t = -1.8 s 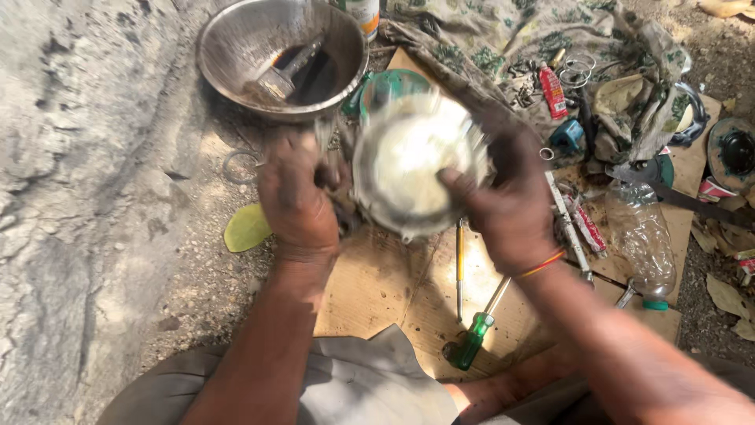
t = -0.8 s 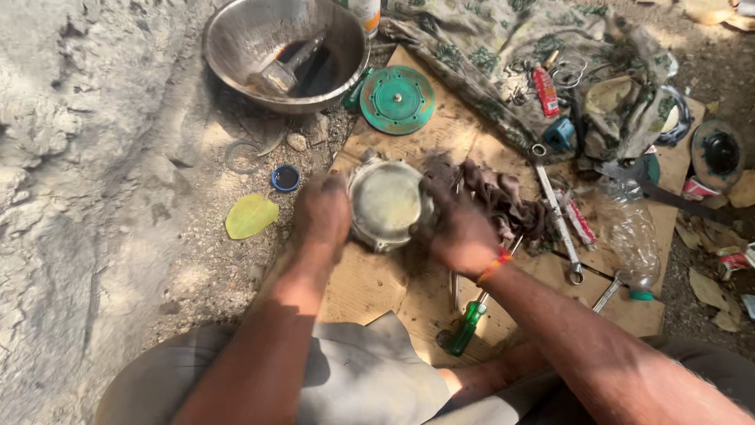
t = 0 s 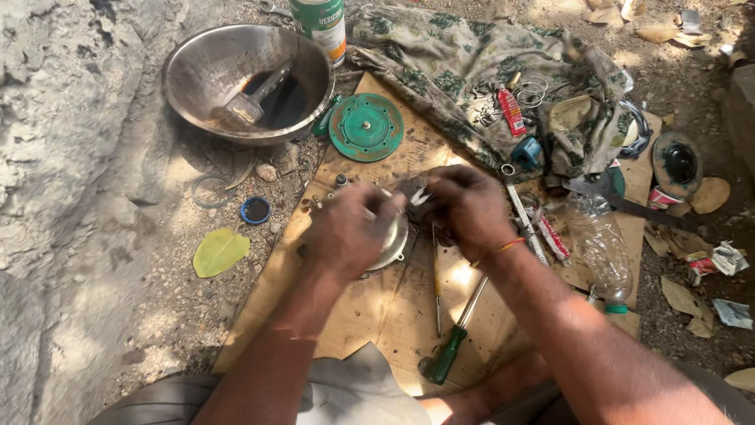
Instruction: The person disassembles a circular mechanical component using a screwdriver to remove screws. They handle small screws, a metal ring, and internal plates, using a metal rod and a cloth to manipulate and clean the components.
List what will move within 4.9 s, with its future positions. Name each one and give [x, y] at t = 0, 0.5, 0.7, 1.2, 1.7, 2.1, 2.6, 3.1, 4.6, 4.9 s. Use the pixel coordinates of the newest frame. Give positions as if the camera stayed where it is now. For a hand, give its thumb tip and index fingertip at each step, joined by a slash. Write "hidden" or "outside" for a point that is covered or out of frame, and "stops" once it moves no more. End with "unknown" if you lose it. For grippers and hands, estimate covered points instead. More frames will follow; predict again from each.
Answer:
round metal housing: [380, 233] [367, 228] [368, 225] [325, 223] [338, 208] [364, 212] [353, 221] [345, 225] [356, 222] [356, 222]
brown rag: [475, 220] [475, 220] [475, 220] [475, 220] [475, 220] [475, 220] [475, 220] [469, 216] [440, 221] [434, 212]
thin yellow screwdriver: [436, 281] [436, 281] [436, 281] [436, 281] [436, 281] [436, 281] [436, 281] [438, 263] [455, 151] [495, 167]
small flat metal lever: [420, 196] [466, 169] stops
left hand: [394, 200]/[380, 208] [357, 205]/[323, 182] [371, 199]/[328, 177] [273, 151]/[308, 148] [259, 140]/[292, 131] [297, 143]/[321, 141] [326, 166]/[329, 168] [334, 179]/[320, 177] [440, 202]/[433, 179] [422, 212]/[441, 201]
right hand: [433, 181]/[430, 179] [459, 186]/[460, 177] [388, 234]/[400, 209] [387, 241]/[383, 222] [423, 201]/[370, 211] [427, 198]/[396, 206] [423, 204]/[392, 206] [418, 272]/[438, 258] [440, 175]/[444, 189] [510, 140]/[496, 147]

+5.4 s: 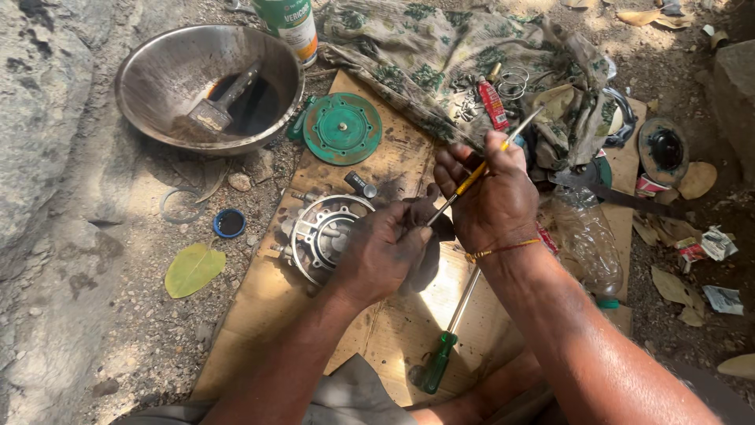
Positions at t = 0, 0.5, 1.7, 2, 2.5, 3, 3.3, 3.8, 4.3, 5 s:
brown rag: [422, 236] [402, 213] [435, 281] [437, 306] stops
thin yellow screwdriver: [478, 172] [494, 152] [520, 104] [456, 151] [425, 181] [407, 202] [393, 228] [390, 214] [387, 212] [383, 207]
left hand: [427, 232]/[432, 220] [406, 212]/[418, 207] [458, 310]/[431, 269] [329, 215]/[288, 194] [340, 216]/[293, 187] [316, 192]/[296, 190] [315, 188]/[286, 184] [310, 187]/[291, 189] [309, 188]/[298, 194] [299, 181]/[294, 193]
right hand: [497, 135]/[486, 140] [485, 138]/[490, 111] [512, 100]/[499, 105] [429, 172]/[433, 155] [397, 215]/[399, 202] [369, 215]/[368, 206] [361, 229]/[358, 215] [355, 220]/[354, 213] stops

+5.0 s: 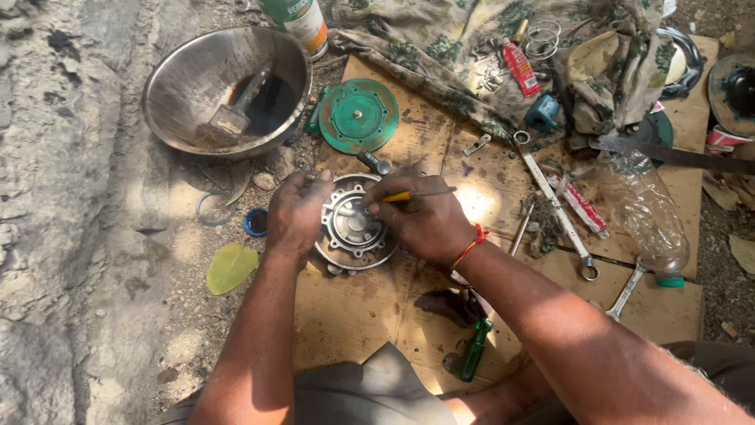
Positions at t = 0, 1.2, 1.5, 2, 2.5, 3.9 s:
thin yellow screwdriver: [401, 196] [399, 226] [400, 254] [383, 272] [423, 180] [395, 204]
left hand: [326, 177]/[326, 189] [330, 178]/[338, 185] [332, 178]/[339, 185] [334, 176]/[341, 189] [334, 178]/[341, 184] [346, 177]/[345, 184]
right hand: [377, 211]/[373, 202] [362, 232]/[359, 217] [363, 248]/[352, 233] [366, 264]/[345, 243] [384, 199]/[380, 194] [360, 210]/[368, 204]

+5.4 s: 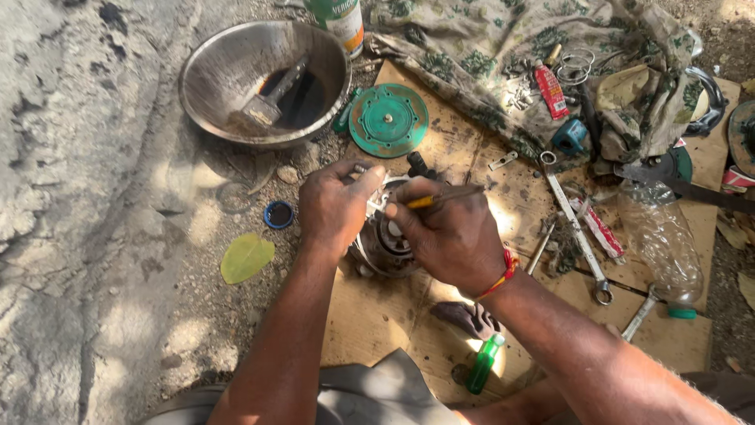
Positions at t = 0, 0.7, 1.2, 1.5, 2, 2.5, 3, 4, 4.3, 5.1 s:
round metal housing: [387, 230] [383, 233] [375, 220] [375, 218] [380, 213] [379, 212] [391, 227] [378, 228] [382, 225] [392, 211]
thin yellow screwdriver: [422, 202] [413, 204] [503, 139] [468, 165] [507, 165] [499, 189] stops
hacksaw blade: [690, 189] [690, 189] [690, 189] [690, 189] [690, 189] [672, 183] [656, 179] hidden hidden [576, 331]
left hand: [378, 172]/[374, 175] [376, 170]/[375, 172] [334, 163]/[339, 165] [334, 161]/[341, 165] [338, 157]/[343, 161] [343, 154]/[340, 160] [369, 192]/[346, 181] [342, 182]/[343, 190] [345, 178]/[345, 184] [368, 169]/[356, 173]
right hand: [386, 211]/[399, 210] [382, 214]/[398, 211] [451, 158]/[451, 163] [429, 190]/[426, 182] [500, 202]/[513, 193] [634, 176]/[635, 175] [633, 166]/[630, 170] [658, 138]/[664, 137] [608, 97]/[609, 64] [415, 247]/[409, 229]

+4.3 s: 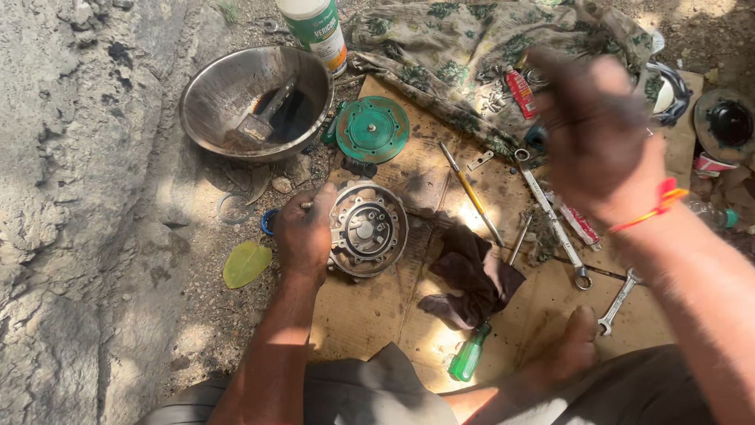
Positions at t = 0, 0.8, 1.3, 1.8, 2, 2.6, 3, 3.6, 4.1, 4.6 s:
round metal housing: [367, 229] [373, 214] [375, 216] [378, 218] [369, 223] [351, 218] [350, 214] [370, 217] [372, 217] [364, 215]
hacksaw blade: hidden [517, 304] [509, 319] [532, 312] [528, 256] [509, 292] [518, 286] [534, 281] [504, 282] [529, 214]
left hand: [330, 187]/[333, 192] [348, 177]/[340, 182] [341, 184]/[336, 186] [350, 189]/[342, 187] [345, 192]/[339, 189] [305, 183]/[308, 188] [303, 185]/[309, 186] [337, 184]/[336, 184] [344, 184]/[341, 184] [332, 172]/[336, 176]
right hand: [541, 103]/[540, 76] [394, 246]/[389, 230] [389, 261]/[388, 248] [390, 269]/[390, 260] [420, 251]/[426, 245] [379, 266]/[394, 251] [397, 254]/[377, 238] [397, 229]/[386, 199] [393, 266]/[376, 233] [400, 215]/[401, 199]

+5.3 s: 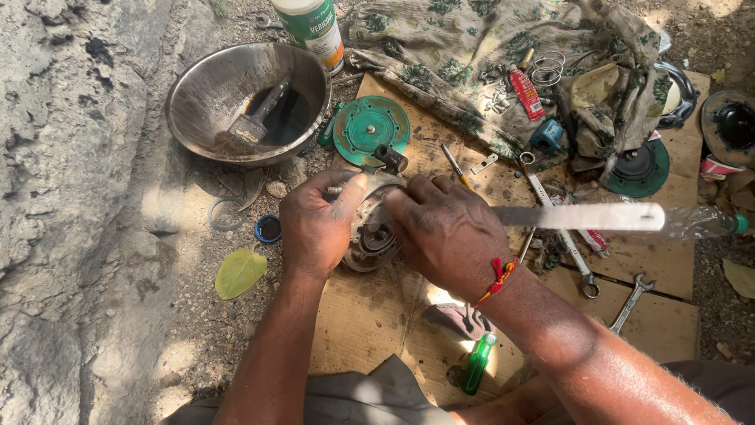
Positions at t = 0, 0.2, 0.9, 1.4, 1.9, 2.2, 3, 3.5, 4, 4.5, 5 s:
round metal housing: [370, 222] [374, 224] [377, 216] [363, 214] [371, 213] [377, 215] [366, 213] [363, 215] [375, 178] [355, 189] [331, 206]
hacksaw blade: [537, 217] [529, 218] [526, 247] [527, 249] [511, 241] [518, 237] [553, 178] [515, 208] [617, 183] [689, 202] [662, 212]
left hand: [361, 180]/[360, 179] [365, 180]/[362, 182] [358, 177]/[351, 176] [324, 168]/[327, 176] [342, 168]/[337, 178] [354, 169]/[345, 172] [343, 167]/[340, 173] [334, 169]/[327, 177] [394, 182]/[382, 159] [384, 235]/[371, 216] [307, 183]/[290, 170]
right hand: [396, 230]/[391, 210] [400, 222]/[398, 211] [427, 227]/[432, 222] [422, 213]/[424, 208] [423, 214]/[426, 205] [420, 217]/[408, 191] [432, 195]/[423, 187] [411, 202]/[410, 189] [453, 151]/[459, 153] [507, 123]/[515, 121] [485, 146]/[484, 139]

